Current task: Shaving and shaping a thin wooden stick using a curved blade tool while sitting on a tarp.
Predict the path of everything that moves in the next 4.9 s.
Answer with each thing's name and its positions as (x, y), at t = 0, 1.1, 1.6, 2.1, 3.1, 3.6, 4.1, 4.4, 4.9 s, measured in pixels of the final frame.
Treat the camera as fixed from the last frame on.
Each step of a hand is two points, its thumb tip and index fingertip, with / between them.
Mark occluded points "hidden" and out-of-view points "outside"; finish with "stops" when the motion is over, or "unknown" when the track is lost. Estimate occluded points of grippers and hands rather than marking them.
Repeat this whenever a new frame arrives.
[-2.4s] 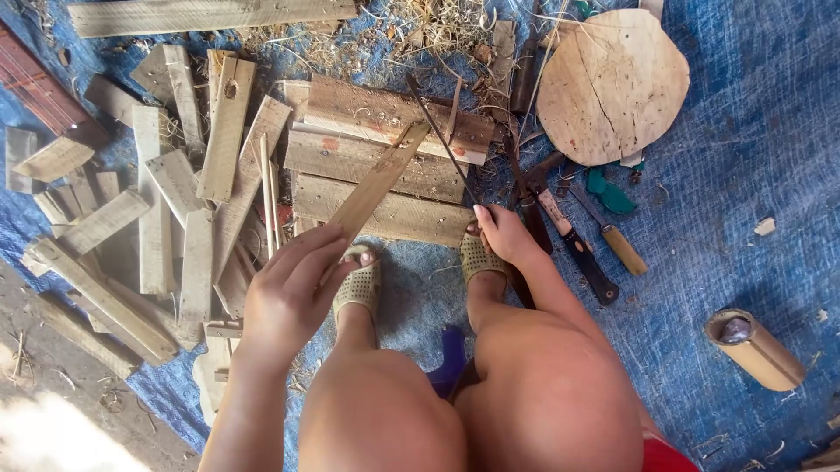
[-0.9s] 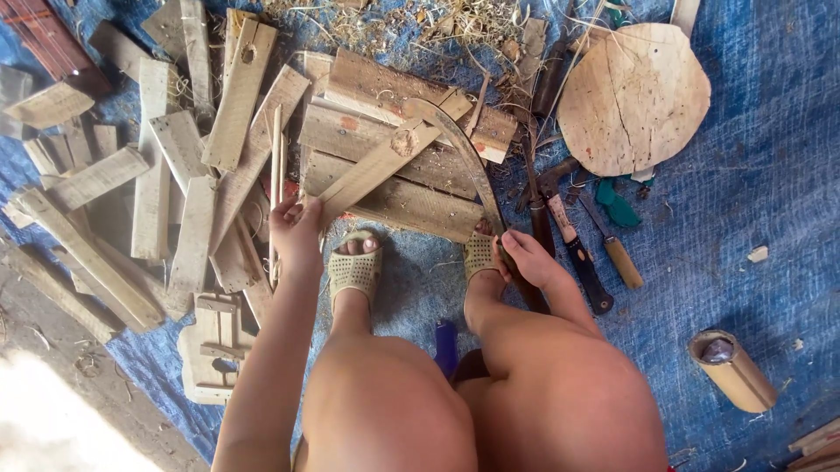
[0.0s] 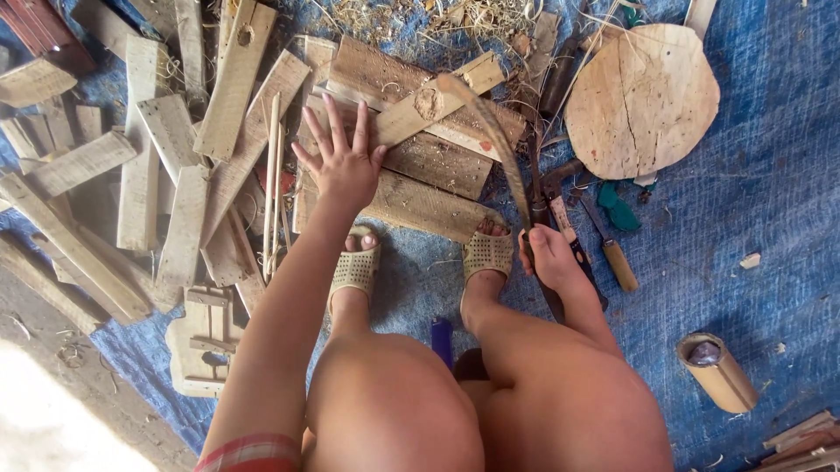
wooden slat with a hole and a round recess: (413, 114) (410, 111) (422, 102) (417, 103) (402, 119) (405, 120) (405, 123) (397, 135) (391, 131)
long-handled curved blade: (526, 219) (539, 221) (601, 210) (636, 204) (506, 232) (435, 247) stops
chisel with dark wooden handle: (538, 197) (538, 197) (538, 197) (538, 197) hidden hidden hidden (486, 173) (453, 158)
left hand: (384, 143)/(364, 101) (388, 141)/(364, 101) (391, 139)/(365, 99) (390, 137)/(364, 101) (371, 150)/(348, 114) (375, 151)/(353, 114) (374, 155)/(354, 118) (364, 169)/(344, 130) (361, 166)/(339, 128)
right hand: (537, 226)/(522, 257) (535, 218)/(526, 249) (586, 207)/(583, 220) (591, 213)/(607, 225) unknown

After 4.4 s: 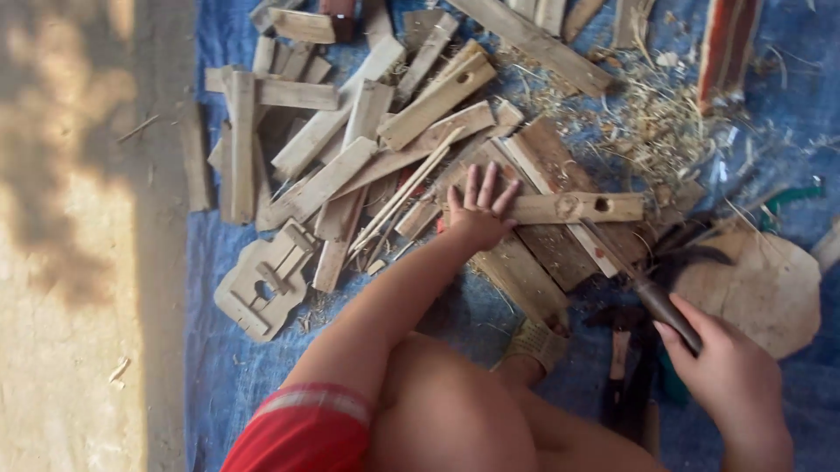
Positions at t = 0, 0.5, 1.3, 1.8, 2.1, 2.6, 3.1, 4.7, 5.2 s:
wooden slat with a hole and a round recess: (558, 208) (554, 202) (559, 226) (557, 226) (557, 224) (554, 223) (559, 223) (557, 225) (543, 246)
chisel with dark wooden handle: (639, 282) (630, 255) (635, 229) (635, 233) (644, 223) (647, 238) (652, 235) (660, 265) (608, 244)
short pale wooden slat: (329, 180) (329, 180) (329, 180) (329, 180) (329, 180) (329, 180) (329, 180) (329, 180) (332, 207)
left hand: (514, 219)/(516, 181) (511, 215)/(511, 178) (521, 236)/(522, 198) (522, 236)/(521, 198) (523, 233)/(522, 195) (521, 232)/(520, 194) (524, 231)/(524, 193) (513, 231)/(507, 184) (393, 220)/(369, 172)
right hand: (670, 335)/(682, 303) (662, 290)/(664, 258) (676, 232)/(684, 223) (670, 236)/(685, 238) (687, 231)/(702, 220) (690, 244)/(712, 247) (697, 254)/(716, 245) (696, 289)/(719, 278) (612, 282)/(640, 269)

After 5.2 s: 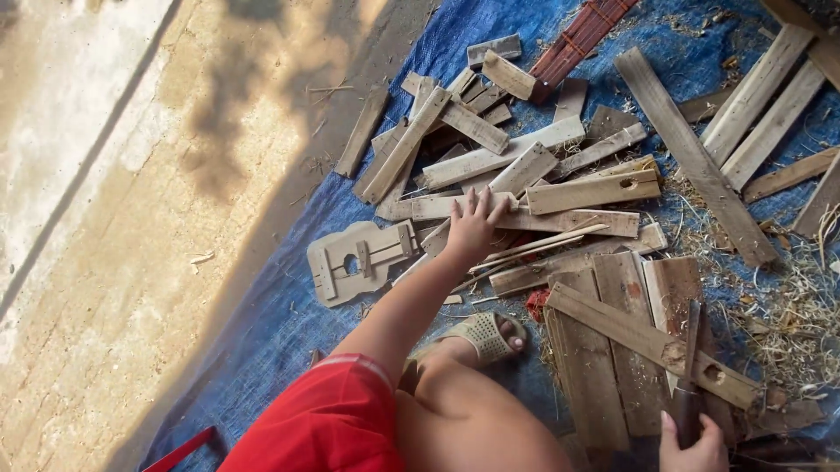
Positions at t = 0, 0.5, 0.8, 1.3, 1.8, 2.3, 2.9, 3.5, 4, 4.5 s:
chisel with dark wooden handle: (688, 380) (698, 391) (679, 383) (684, 385) (678, 388) (674, 377) (676, 376) (680, 380) (691, 388) (673, 448)
thin bamboo stick: (541, 244) (541, 244) (541, 244) (541, 244) (541, 244) (541, 244) (541, 244) (547, 243) (577, 254) (685, 282)
short pale wooden slat: (455, 206) (462, 225) (452, 228) (453, 184) (461, 175) stops
long pinkish wooden slat: (549, 220) (549, 220) (549, 220) (549, 220) (533, 230) (539, 216) stops
long wide pale wooden slat: (492, 197) (492, 197) (492, 197) (492, 197) (473, 222) (469, 218) (489, 208) stops
left hand: (498, 246)/(505, 196) (490, 240)/(490, 214) (491, 229)/(475, 214) (483, 192)/(488, 153) (545, 236)/(560, 194) (518, 203)/(525, 174) (496, 257)/(506, 245) (510, 261)/(503, 257) (507, 268)/(504, 248) (555, 266)/(547, 261)
right hand: (667, 420)/(703, 424) (670, 421)/(700, 434) (655, 418)/(684, 429) (656, 416)/(688, 425) (650, 414)/(680, 423) (651, 408)/(681, 415) (649, 406)/(682, 412) (653, 407)/(686, 413) (659, 412)/(689, 423) (634, 470)/outside

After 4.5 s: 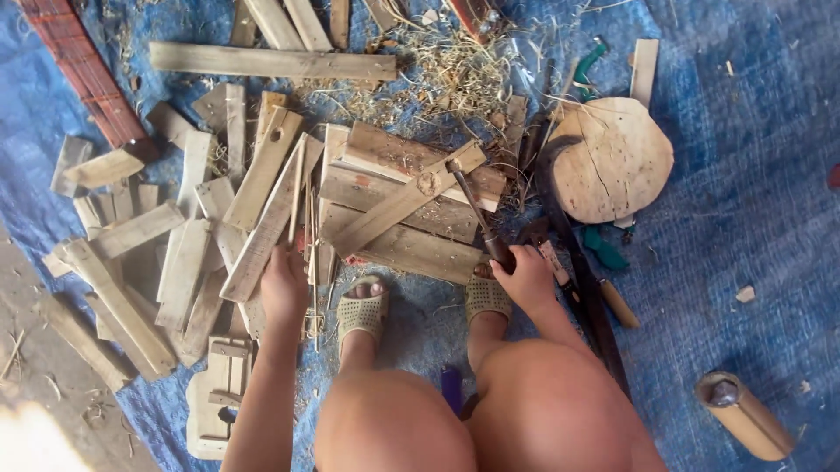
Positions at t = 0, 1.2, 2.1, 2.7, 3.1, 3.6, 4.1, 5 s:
long-handled curved blade: (572, 249) (574, 253) (555, 269) (502, 265) (601, 201) (487, 270) (492, 265) (600, 193)
chisel with dark wooden handle: (486, 227) (540, 248) stops
thin bamboo stick: (297, 194) (426, 219) (437, 209) (477, 200) (424, 215) (459, 202) (461, 209) (403, 222)
left hand: (296, 253)/(292, 254) (384, 246)/(382, 249) (398, 247)/(407, 257) (414, 256)/(408, 258) (376, 269)/(373, 270) (396, 265)/(396, 266) (402, 270)/(403, 265) (360, 282)/(368, 278)
right hand: (494, 263)/(509, 251) (566, 269)/(586, 264) (555, 272)/(541, 287) (506, 276)/(525, 263) (581, 225)/(596, 234) (491, 283)/(499, 272) (495, 282)/(509, 270) (584, 215)/(594, 232)

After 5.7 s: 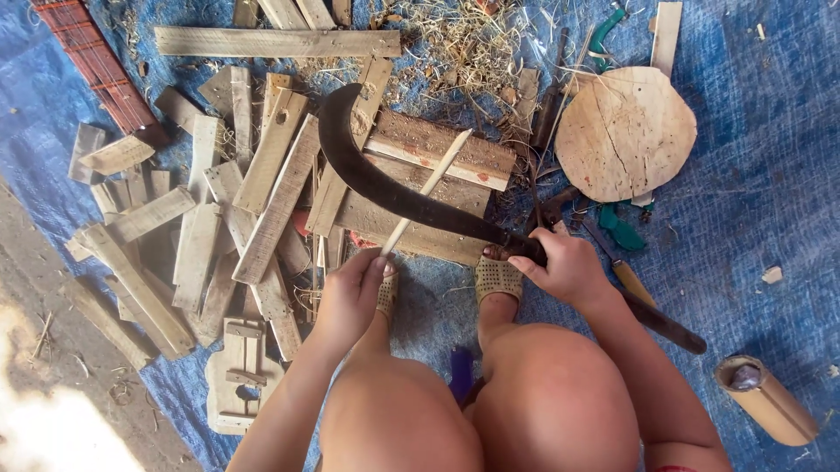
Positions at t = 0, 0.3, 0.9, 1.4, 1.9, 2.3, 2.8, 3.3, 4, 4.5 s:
long-handled curved blade: (512, 241) (524, 222) (571, 193) (511, 229) (584, 189) (575, 215) (568, 212) (567, 198) stops
thin bamboo stick: (427, 190) (414, 199) (384, 207) (397, 209) (392, 210) (408, 214) (423, 218) (428, 221) stops
left hand: (380, 260)/(393, 253) (375, 264)/(385, 256) (346, 275)/(363, 269) (356, 278)/(373, 269) (353, 274)/(370, 268) (365, 272)/(379, 267) (379, 275)/(390, 271) (383, 279)/(392, 276) stops
right hand: (516, 254)/(530, 239) (531, 235)/(544, 223) (570, 211)/(570, 230) (517, 243)/(529, 238) (582, 201)/(586, 215) (570, 229)/(591, 241) (563, 220)/(589, 225) (478, 180)/(479, 158) (478, 178)/(482, 175) (482, 174)/(485, 177)

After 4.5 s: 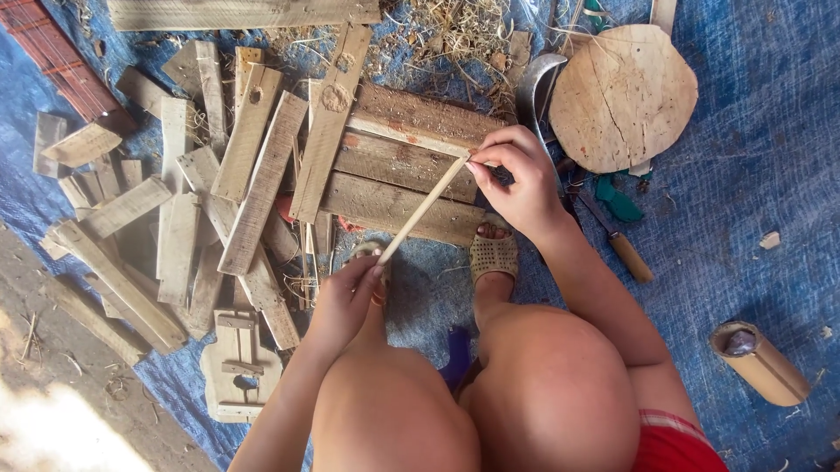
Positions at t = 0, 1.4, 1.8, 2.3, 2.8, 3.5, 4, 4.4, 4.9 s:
long-handled curved blade: (554, 173) (554, 173) (554, 173) (554, 173) (554, 173) (571, 193) (575, 188) (482, 223) (445, 243)
thin bamboo stick: (421, 210) (426, 210) (426, 208) (426, 206) (411, 198) (403, 167) (410, 154) (420, 149) (442, 174)
left hand: (377, 271)/(385, 267) (379, 271)/(388, 267) (380, 267)/(391, 264) (380, 266)/(389, 261) (375, 258)/(388, 251) (376, 226)/(387, 216) (382, 216)/(384, 210) (391, 225)/(402, 207) (421, 250)/(414, 229)
right hand: (470, 158)/(473, 161) (479, 157)/(477, 157) (479, 155)/(477, 158) (471, 155)/(471, 159) (534, 143)/(514, 159) (551, 200)/(569, 200) (568, 200)/(576, 205) (499, 234)/(500, 248) (471, 247)/(468, 251)

